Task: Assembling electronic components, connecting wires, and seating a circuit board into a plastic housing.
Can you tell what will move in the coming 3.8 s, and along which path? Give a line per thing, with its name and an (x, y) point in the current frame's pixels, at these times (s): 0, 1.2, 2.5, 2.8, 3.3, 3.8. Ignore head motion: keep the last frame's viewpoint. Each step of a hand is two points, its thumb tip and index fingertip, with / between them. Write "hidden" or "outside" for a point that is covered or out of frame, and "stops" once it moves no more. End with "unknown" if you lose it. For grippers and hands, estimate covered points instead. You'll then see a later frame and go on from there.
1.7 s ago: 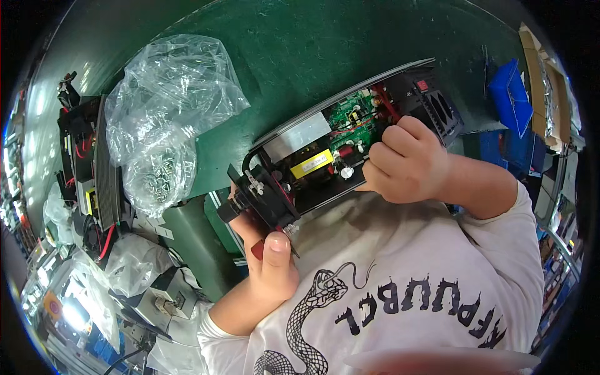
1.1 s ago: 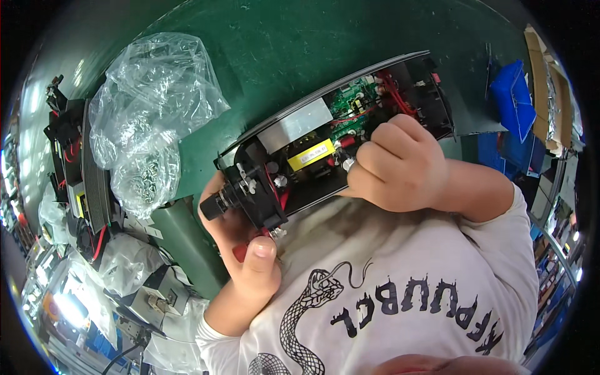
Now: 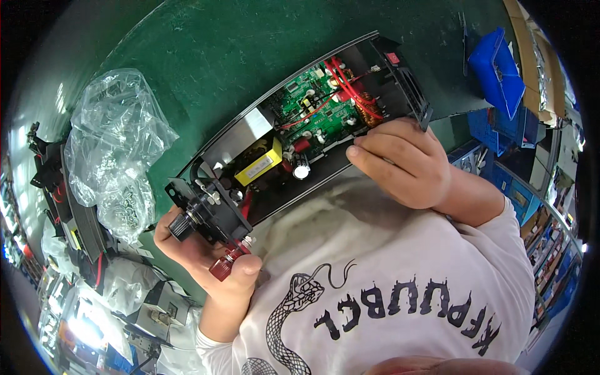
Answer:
open black power inverter with circuit board: (295, 141) (267, 84) (281, 105) stops
left hand: (252, 266)/(164, 204) (182, 169)/(149, 135) (317, 213)/(336, 203) (315, 199)/(328, 196) (286, 159)/(296, 140) (288, 160)/(299, 140)
right hand: (373, 162)/(357, 150) (474, 52)/(472, 52) (347, 185)/(328, 193) (349, 165)/(328, 173) (347, 142)/(338, 132) (342, 147)/(342, 139)

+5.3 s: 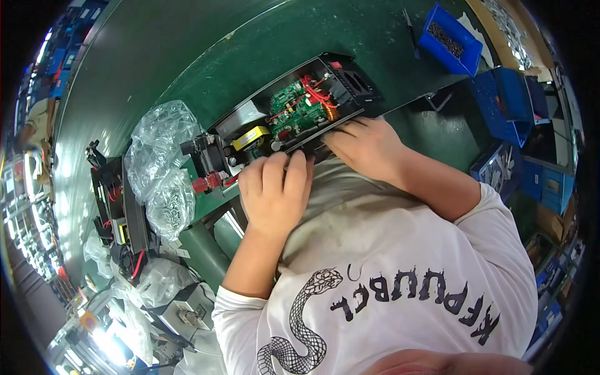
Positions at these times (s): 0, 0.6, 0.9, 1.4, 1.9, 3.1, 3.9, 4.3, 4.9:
left hand: (305, 162)/(301, 156) (299, 161)/(296, 149) (295, 158)/(292, 146) (297, 165)/(293, 149) (300, 159)/(300, 134) (322, 146)/(318, 128) unknown
right hand: (334, 146)/(332, 141) (338, 148)/(340, 141) (337, 132)/(326, 120) (340, 138)/(330, 122) (343, 154)/(334, 136) (356, 150)/(345, 128) (342, 133)/(341, 133) (344, 130)/(342, 132) (333, 128)/(338, 129)

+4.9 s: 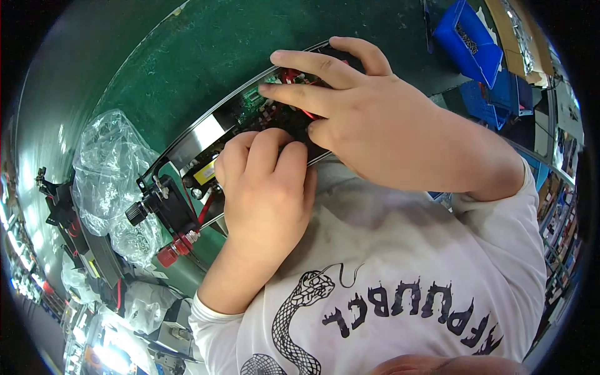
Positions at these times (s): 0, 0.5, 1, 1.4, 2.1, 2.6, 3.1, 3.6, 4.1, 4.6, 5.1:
open black power inverter with circuit board: (247, 142) (248, 138) (250, 144) (247, 144) (261, 132) (253, 137) (253, 136) (249, 139) (247, 136) stops
black tweezers: (427, 25) (427, 25) (427, 25) (427, 25) (427, 25) outside (327, 148) (320, 136) stops
left hand: (303, 171)/(301, 151) (287, 172)/(289, 144) (285, 178)/(290, 149) (277, 179)/(279, 154) (266, 180)/(268, 155) (284, 174)/(281, 145) (297, 170)/(288, 160) (294, 173)/(290, 174) (300, 167)/(292, 157) (311, 159)/(298, 143) (310, 163)/(299, 145)
right hand: (328, 142)/(332, 139) (333, 136)/(322, 136) (344, 140)/(335, 137) (346, 142)/(335, 139) (425, 13)/(445, 14) (428, 1)/outside (405, 159)/(383, 134) (368, 155)/(363, 136) (380, 139)/(375, 126) (372, 140)/(368, 130) (372, 134)/(373, 129)

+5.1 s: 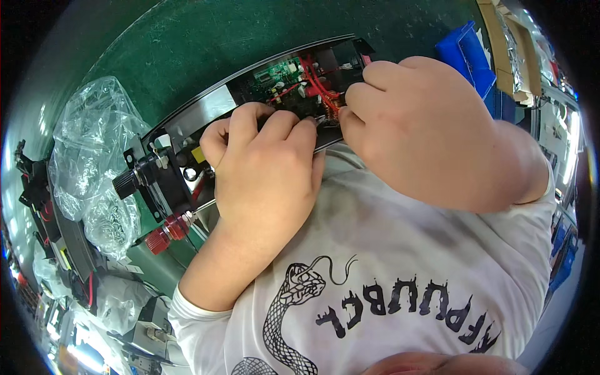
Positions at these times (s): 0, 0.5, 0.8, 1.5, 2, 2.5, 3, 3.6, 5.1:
black tweezers: (330, 121) (327, 121) (328, 122) hidden hidden hidden hidden (337, 130) (415, 60)
left hand: (312, 153)/(303, 133) (310, 151)/(302, 128) (303, 142)/(297, 142) (307, 143)/(299, 122) (303, 144)/(293, 115) (304, 148)/(294, 119) (305, 149)/(305, 122) (303, 152)/(308, 128) (304, 161)/(302, 134)
right hand: (379, 129)/(380, 124) (372, 138)/(371, 128) (371, 136)/(373, 129) (360, 172)/(377, 136) (330, 153)/(343, 125) (326, 132)/(333, 115) (383, 130)/(384, 124) (382, 178)/(387, 165) (412, 66)/(410, 54)

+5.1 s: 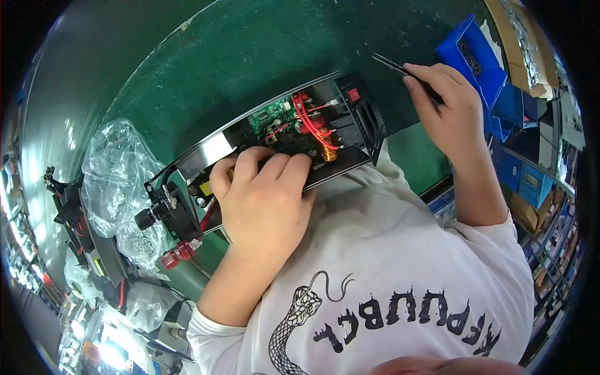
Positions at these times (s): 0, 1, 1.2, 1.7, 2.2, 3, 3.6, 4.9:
black tweezers: (407, 75) (390, 64) (389, 63) (386, 49) (399, 59) stops
left hand: (306, 186)/(301, 162) (304, 183)/(308, 168) (305, 182)/(308, 169) (307, 189)/(306, 179) (154, 226)/(150, 226) (136, 245)/(130, 247) (236, 222)/(225, 201) (221, 220)/(212, 207)
right hand: (410, 79)/(406, 66) (392, 72)/(391, 58) (393, 71)/(391, 57) (395, 56)/(391, 37) (433, 71)/(439, 50) (349, 193)/(339, 196) (261, 230)/(259, 223) (262, 192)/(271, 195)

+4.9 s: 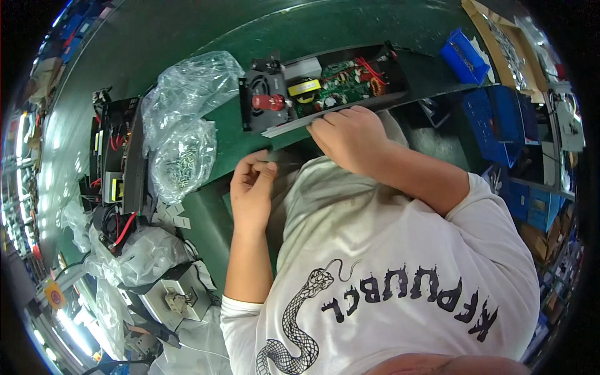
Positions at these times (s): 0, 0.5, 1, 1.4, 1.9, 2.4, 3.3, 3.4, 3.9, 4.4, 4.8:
open black power inverter with circuit board: (325, 89) (326, 86) (342, 55) outside outside hidden hidden hidden hidden hidden hidden
open black power inverter with circuit board: (122, 169) (122, 169) (122, 169) (122, 169) (122, 169) (119, 175) (318, 114) (320, 113) (326, 112) (330, 107) (334, 96)
left hand: (271, 164)/(265, 152) (285, 159)/(280, 150) (290, 156)/(285, 147) (291, 151)/(291, 149) (290, 145)/(292, 144) (285, 147)/(285, 144) (191, 175)/(232, 130) (207, 165)/(235, 127) (291, 155)/(240, 128) (291, 150)/(241, 127) (282, 127)/(245, 107)
right hand: (318, 135)/(327, 135) (324, 124)/(319, 113) (356, 78)/(347, 71) outside outside (149, 173)/(142, 154) (351, 144)/(364, 134) (355, 143)/(364, 136) (357, 148)/(363, 144) (357, 150)/(361, 145) (347, 142)/(352, 138)

